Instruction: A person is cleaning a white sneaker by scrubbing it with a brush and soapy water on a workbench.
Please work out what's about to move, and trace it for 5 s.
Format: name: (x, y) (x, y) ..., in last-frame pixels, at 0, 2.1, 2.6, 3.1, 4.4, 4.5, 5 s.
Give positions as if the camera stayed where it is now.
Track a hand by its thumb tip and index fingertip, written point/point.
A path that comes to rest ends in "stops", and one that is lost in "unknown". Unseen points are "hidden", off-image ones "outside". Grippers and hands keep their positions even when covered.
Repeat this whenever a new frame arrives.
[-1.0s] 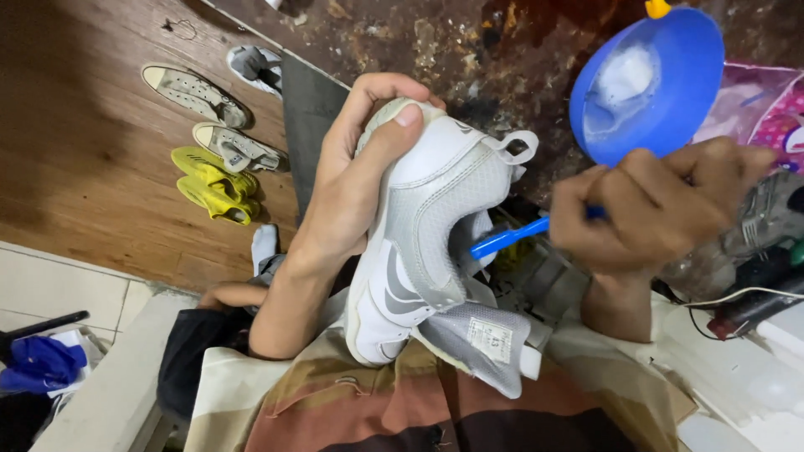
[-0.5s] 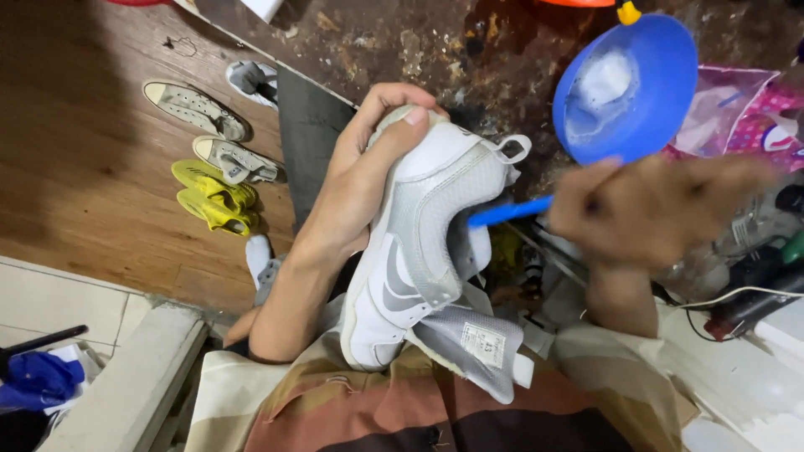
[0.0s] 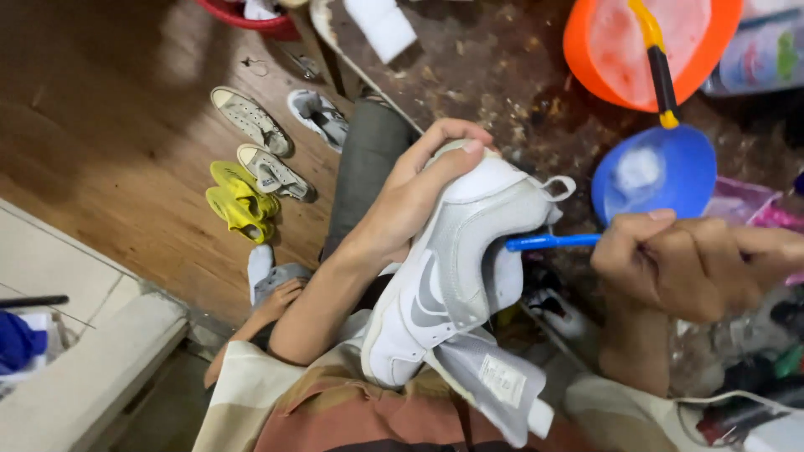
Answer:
white and grey sneaker: (450, 264) (459, 217) (498, 237) (541, 251) (470, 291) (458, 300) (457, 316)
blue long-handled brush: (588, 240) (530, 241) (562, 270) (728, 358) (576, 348) (583, 350) (572, 350)
left hand: (479, 148)/(487, 147) (456, 105)/(464, 99) (510, 137)/(519, 130) (548, 146)/(547, 139) (509, 190)/(514, 188) (501, 195)/(509, 193) (499, 234)/(503, 225)
right hand: (645, 225)/(736, 250) (589, 194)/(598, 239) (639, 246)/(633, 286) outside/(777, 397) (567, 355)/(569, 356) (572, 355)/(568, 355) (564, 354)/(572, 357)

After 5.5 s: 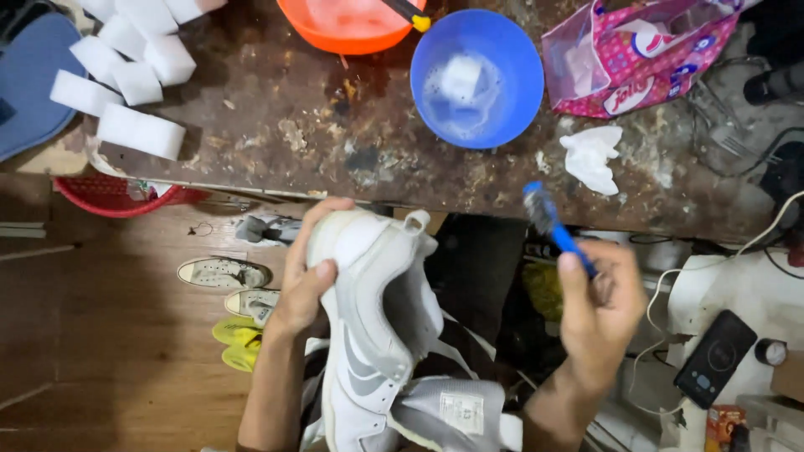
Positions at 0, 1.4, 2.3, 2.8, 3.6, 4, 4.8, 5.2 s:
white and grey sneaker: (367, 333) (294, 242) (303, 250) (315, 297) (376, 337) (385, 333) (398, 357) (368, 399)
blue long-handled brush: (563, 239) outside (507, 107) (526, 120) (487, 241) (476, 252) (496, 290) (473, 337)
left hand: (331, 268)/(349, 205) (232, 170)/(264, 128) (241, 171)/(267, 132) (269, 184)/(306, 156) (339, 227)/(366, 197) (353, 232)/(372, 206) (373, 239)/(405, 221) (376, 287)/(400, 284)
right hand: (567, 256)/(577, 252) outside (509, 110)/(519, 101) (546, 127)/(554, 124) (487, 233)/(482, 239) (472, 246)/(464, 245) (467, 273)/(491, 280) (476, 337)/(483, 346)

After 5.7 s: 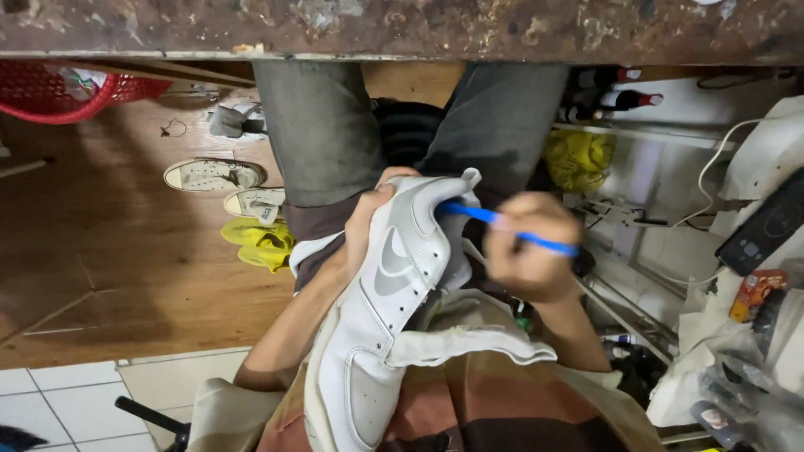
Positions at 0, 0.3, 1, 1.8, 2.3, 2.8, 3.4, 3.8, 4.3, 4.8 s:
white and grey sneaker: (383, 308) (381, 304) (388, 304) (391, 305) (393, 301) (389, 290) (391, 282) (385, 281) (382, 270) (378, 273)
blue long-handled brush: (502, 223) (490, 222) (498, 204) (496, 196) (486, 201) (505, 195) (490, 214) (489, 212) (500, 205) (507, 191)
left hand: (386, 191)/(419, 178) (384, 187)/(419, 177) (385, 191)/(418, 179) (375, 181)/(408, 170) (376, 181)/(409, 168) (377, 171)/(413, 153) (369, 163)/(402, 144) (360, 161)/(395, 139) (362, 154)/(397, 127) (354, 161)/(396, 129)
right hand: (500, 217)/(494, 232) (486, 207)/(489, 222) (490, 202)/(496, 196) (498, 189)/(494, 195) (479, 188)/(490, 194) (500, 181)/(498, 192) (480, 204)/(491, 212) (477, 214)/(474, 215) (481, 197)/(489, 199) (521, 163)/(535, 163)

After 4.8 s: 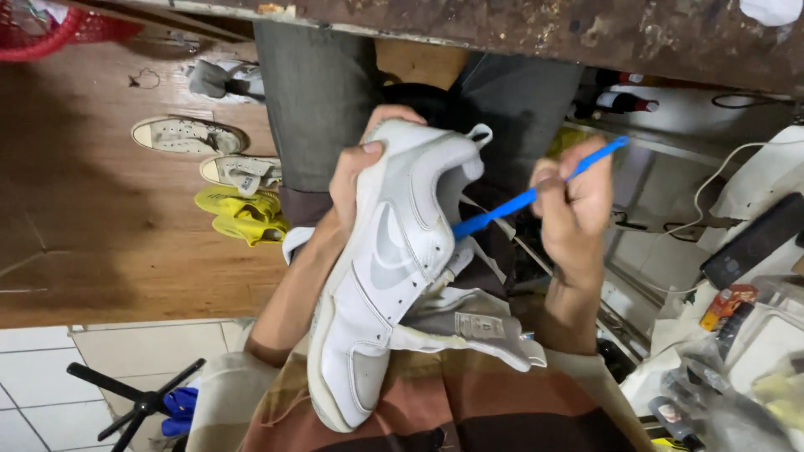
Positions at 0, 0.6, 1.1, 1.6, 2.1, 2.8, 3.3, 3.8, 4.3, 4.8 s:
white and grey sneaker: (387, 270) (380, 274) (378, 275) (380, 279) (389, 276) (387, 283) (378, 286) (383, 273) (372, 265) (372, 270)
blue long-handled brush: (530, 196) (513, 213) (527, 194) (500, 207) (524, 193) (517, 186) (500, 199) (497, 206) (474, 212) (480, 210)
left hand: (374, 148)/(418, 116) (368, 148)/(415, 121) (368, 151)/(415, 124) (374, 154)/(418, 127) (381, 146)/(419, 125) (379, 145)/(414, 131) (386, 146)/(427, 138) (387, 150)/(428, 123) (407, 143)/(435, 131) (404, 147)/(429, 141)
right hand: (548, 168)/(564, 170) (528, 189)/(541, 183) (545, 169)/(562, 166) (489, 196)/(506, 191) (510, 184)/(525, 188) (509, 178)/(520, 189) (489, 192)/(493, 194) (485, 203)/(486, 200) (479, 216)/(467, 214) (484, 219)/(473, 212)

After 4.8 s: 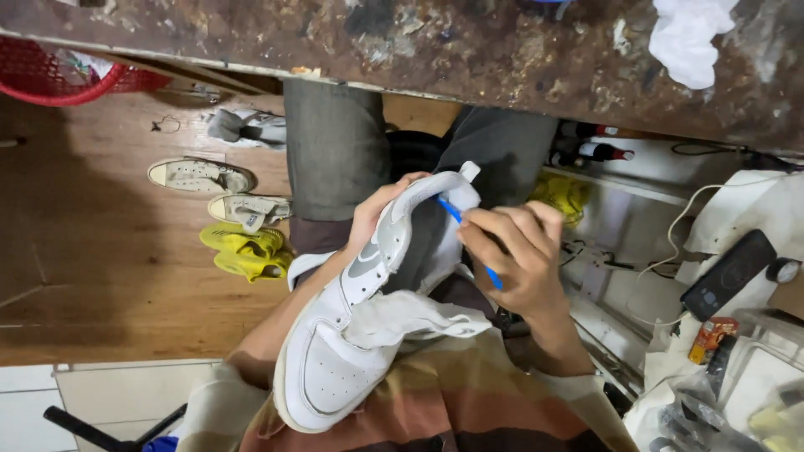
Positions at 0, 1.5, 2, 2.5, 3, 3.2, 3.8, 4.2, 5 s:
white and grey sneaker: (372, 295) (463, 279) (462, 299) (466, 305) (465, 299) (461, 293) (478, 291) stops
blue long-handled brush: (469, 234) (632, 269) (657, 345) (621, 307) (632, 292) (659, 280) (633, 312) (641, 307) (636, 317)
left hand: (403, 185)/(426, 180) (419, 221)/(448, 160) (422, 254)/(442, 200) (435, 261)/(456, 210) (436, 251)/(458, 198) (436, 246)/(459, 196) (454, 243)/(477, 194) (446, 243)/(471, 193) (442, 242)/(466, 194)
right hand: (472, 241)/(463, 236) (674, 274)/(685, 264) (695, 354)/(700, 347) (669, 305)/(668, 296) (681, 285)/(688, 286) (681, 278)/(693, 283) (684, 298)/(714, 292) (688, 292)/(714, 302) (678, 308)/(708, 315)

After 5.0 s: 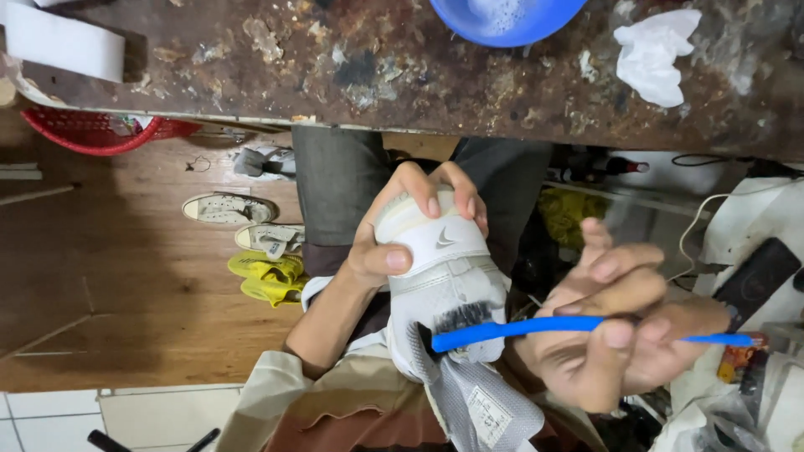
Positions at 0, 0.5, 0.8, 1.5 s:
white and grey sneaker: (442, 301) (435, 297) (433, 295) (405, 283)
blue long-handled brush: (590, 324) (578, 320) (621, 294) (729, 80)
left hand: (409, 261)/(430, 218) (403, 254)/(422, 209) (404, 250)/(421, 206) (355, 219)/(376, 178)
right hand: (625, 314)/(654, 320) (617, 310)/(641, 317) (633, 287)/(663, 308) (772, 78)/(781, 96)

